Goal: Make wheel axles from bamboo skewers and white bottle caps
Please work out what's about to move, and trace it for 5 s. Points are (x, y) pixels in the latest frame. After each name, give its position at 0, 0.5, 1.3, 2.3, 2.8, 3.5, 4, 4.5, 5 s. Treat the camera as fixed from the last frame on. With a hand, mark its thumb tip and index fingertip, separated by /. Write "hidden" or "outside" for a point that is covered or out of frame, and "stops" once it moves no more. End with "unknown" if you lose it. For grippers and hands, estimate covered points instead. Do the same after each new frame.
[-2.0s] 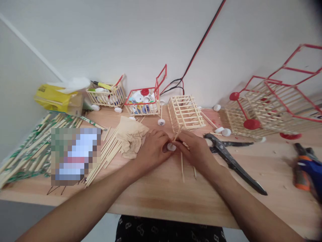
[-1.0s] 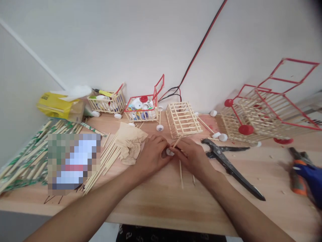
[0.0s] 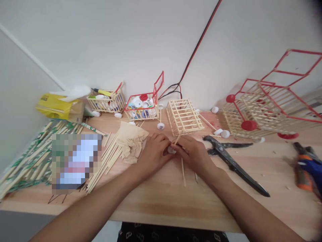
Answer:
bamboo skewer with white bottle cap wheel: (176, 143) (176, 143) (183, 141) (184, 142) (192, 137) (190, 139) (191, 140) (192, 139) (214, 126)
left hand: (177, 154)/(171, 150) (176, 154)/(171, 152) (176, 152)/(177, 144) (176, 153)/(179, 143) (178, 154)/(179, 136) (178, 153)/(181, 141) (180, 153)/(182, 141) (179, 154)/(180, 137) (170, 150)/(172, 149)
right hand: (173, 145)/(174, 150) (173, 145)/(175, 151) (178, 143)/(176, 144) (179, 143)/(179, 145) (183, 140)/(182, 142) (183, 142)/(181, 143) (183, 142)/(181, 143) (183, 141)/(181, 143) (208, 125)/(200, 130)

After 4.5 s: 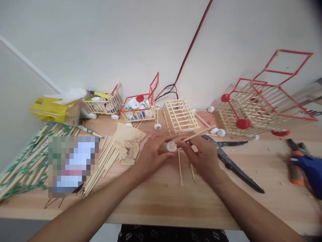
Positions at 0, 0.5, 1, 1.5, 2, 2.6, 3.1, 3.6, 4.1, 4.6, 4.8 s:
bamboo skewer with white bottle cap wheel: (188, 139) (208, 126) (205, 127) (205, 125) (206, 126) (200, 128) (189, 140) (179, 144) stops
left hand: (176, 154)/(176, 137) (167, 151)/(169, 149) (170, 159)/(168, 162) (168, 155)/(168, 157) (159, 142)/(163, 142) (167, 145)/(166, 127) (174, 157)/(178, 138) (171, 162)/(175, 151) (172, 155)/(173, 150) (173, 158)/(174, 139) (172, 157)/(176, 145)
right hand: (179, 141)/(177, 143) (202, 125)/(196, 130) (198, 127)/(193, 132) (198, 126)/(193, 131) (200, 126)/(193, 130) (195, 128)/(190, 132) (182, 142)/(179, 142) (175, 148)/(173, 149) (173, 148)/(171, 151) (176, 146)/(172, 147) (175, 147)/(170, 148)

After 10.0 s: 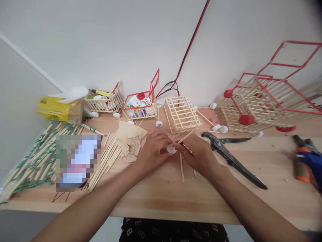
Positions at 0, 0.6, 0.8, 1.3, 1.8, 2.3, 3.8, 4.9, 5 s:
bamboo skewer with white bottle cap wheel: (179, 142) (179, 142) (180, 142) (179, 142) (179, 142) (179, 142) (163, 133) (159, 137) (159, 137)
left hand: (176, 153)/(175, 146) (176, 153)/(176, 146) (176, 153)/(176, 146) (177, 154)/(176, 146) (177, 153)/(176, 146) (177, 153)/(175, 146) (167, 136)/(163, 142) (145, 117)/(155, 116) (145, 117)/(155, 117)
right hand: (176, 144)/(174, 147) (176, 144)/(174, 147) (176, 143)/(175, 147) (176, 144)/(175, 148) (177, 143)/(175, 148) (176, 144)/(174, 148) (166, 152)/(166, 155) (168, 155)/(167, 161) (169, 154)/(169, 161)

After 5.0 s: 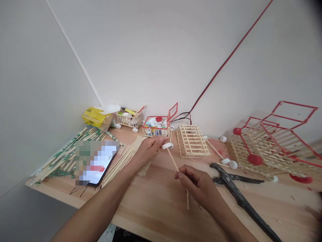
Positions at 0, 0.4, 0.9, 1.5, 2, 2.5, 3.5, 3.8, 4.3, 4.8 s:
bamboo skewer with white bottle cap wheel: (172, 157) (174, 157) (173, 158) (173, 157) (172, 159) (172, 159) (255, 135) outside outside (198, 153)
left hand: (164, 137)/(170, 138) (169, 142)/(171, 142) (169, 145)/(172, 144) (167, 141)/(171, 143) (169, 143)/(169, 150) (170, 146)/(169, 151) (161, 135)/(161, 136) (158, 133)/(160, 133) (153, 129)/(153, 125) (155, 122)/(158, 120)
right hand: (179, 174)/(177, 181) (181, 173)/(180, 178) (180, 173)/(176, 176) (180, 172)/(176, 175) (178, 173)/(175, 176) (179, 174)/(177, 180) (252, 150)/(242, 154) outside/(314, 164) outside (201, 171)/(196, 179)

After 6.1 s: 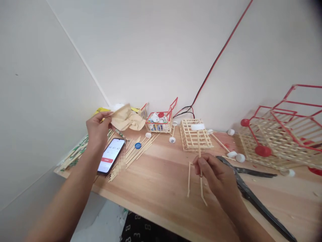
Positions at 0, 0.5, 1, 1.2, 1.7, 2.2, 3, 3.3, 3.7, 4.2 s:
bamboo skewer with white bottle cap wheel: (199, 143) (197, 143) (199, 141) (199, 142) (196, 141) (189, 145) (184, 147) stops
left hand: (114, 118)/(114, 115) (140, 139)/(141, 133) (153, 115)/(156, 112) (154, 117)/(157, 114) (156, 116)/(159, 115) (157, 116)/(161, 115) (160, 116)/(159, 114) (152, 114)/(153, 113) (153, 118)/(156, 116) (157, 122)/(159, 118)
right hand: (199, 159)/(195, 166) (198, 159)/(195, 168) (199, 158)/(196, 166) (200, 159)/(197, 167) (197, 157)/(193, 164) (193, 157)/(191, 163) (191, 158)/(189, 162) stops

